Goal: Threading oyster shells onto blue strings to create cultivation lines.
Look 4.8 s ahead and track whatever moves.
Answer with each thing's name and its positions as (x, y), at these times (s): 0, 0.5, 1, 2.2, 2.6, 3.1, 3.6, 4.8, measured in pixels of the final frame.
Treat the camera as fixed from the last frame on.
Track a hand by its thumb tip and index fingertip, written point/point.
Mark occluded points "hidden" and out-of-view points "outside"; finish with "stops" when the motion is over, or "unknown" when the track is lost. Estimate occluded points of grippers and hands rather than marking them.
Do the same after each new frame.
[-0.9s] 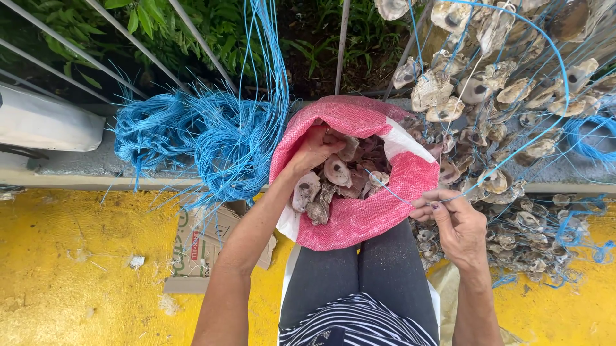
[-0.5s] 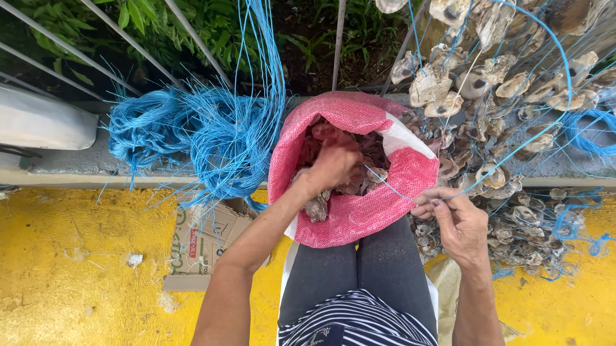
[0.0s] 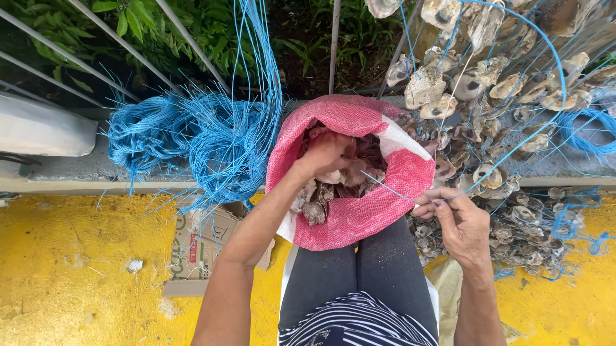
blue string: (547, 125) (545, 125) (554, 122) (545, 116) (547, 113) (541, 116) (515, 64) (328, 7)
pale oyster shell: hidden (331, 156) (348, 158) (346, 169) (349, 172) (362, 187) (352, 182) (321, 86)
left hand: (346, 165)/(346, 158) (337, 161)/(333, 153) (335, 161)/(333, 148) (341, 166)/(336, 144) (344, 169)/(340, 146) (358, 179)/(358, 172) (350, 160)/(361, 147) (325, 39)/(341, 43)
right hand: (437, 201)/(429, 192) (428, 199)/(421, 190) (432, 202)/(425, 195) (426, 192)/(418, 186) (432, 192)/(424, 187) (386, 192)/(380, 183) (374, 182)/(364, 174) (360, 146)/(353, 141)

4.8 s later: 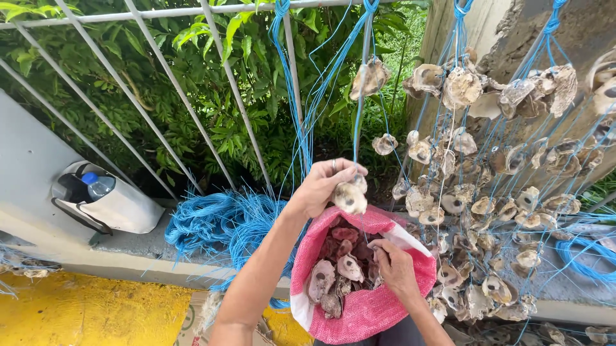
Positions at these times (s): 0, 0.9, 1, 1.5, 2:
blue string: (356, 154) (365, 199) (362, 202) (354, 140) (355, 138)
pale oyster shell: (349, 195) (348, 181) (346, 179) (350, 178) (357, 178)
left hand: (354, 169)/(363, 172) (350, 154)/(355, 156) (351, 154)/(356, 155) stops
right hand: (378, 249)/(372, 244) (409, 242)/(404, 220) (396, 234)/(399, 202) (358, 218)/(346, 211) (373, 134)/(365, 131)

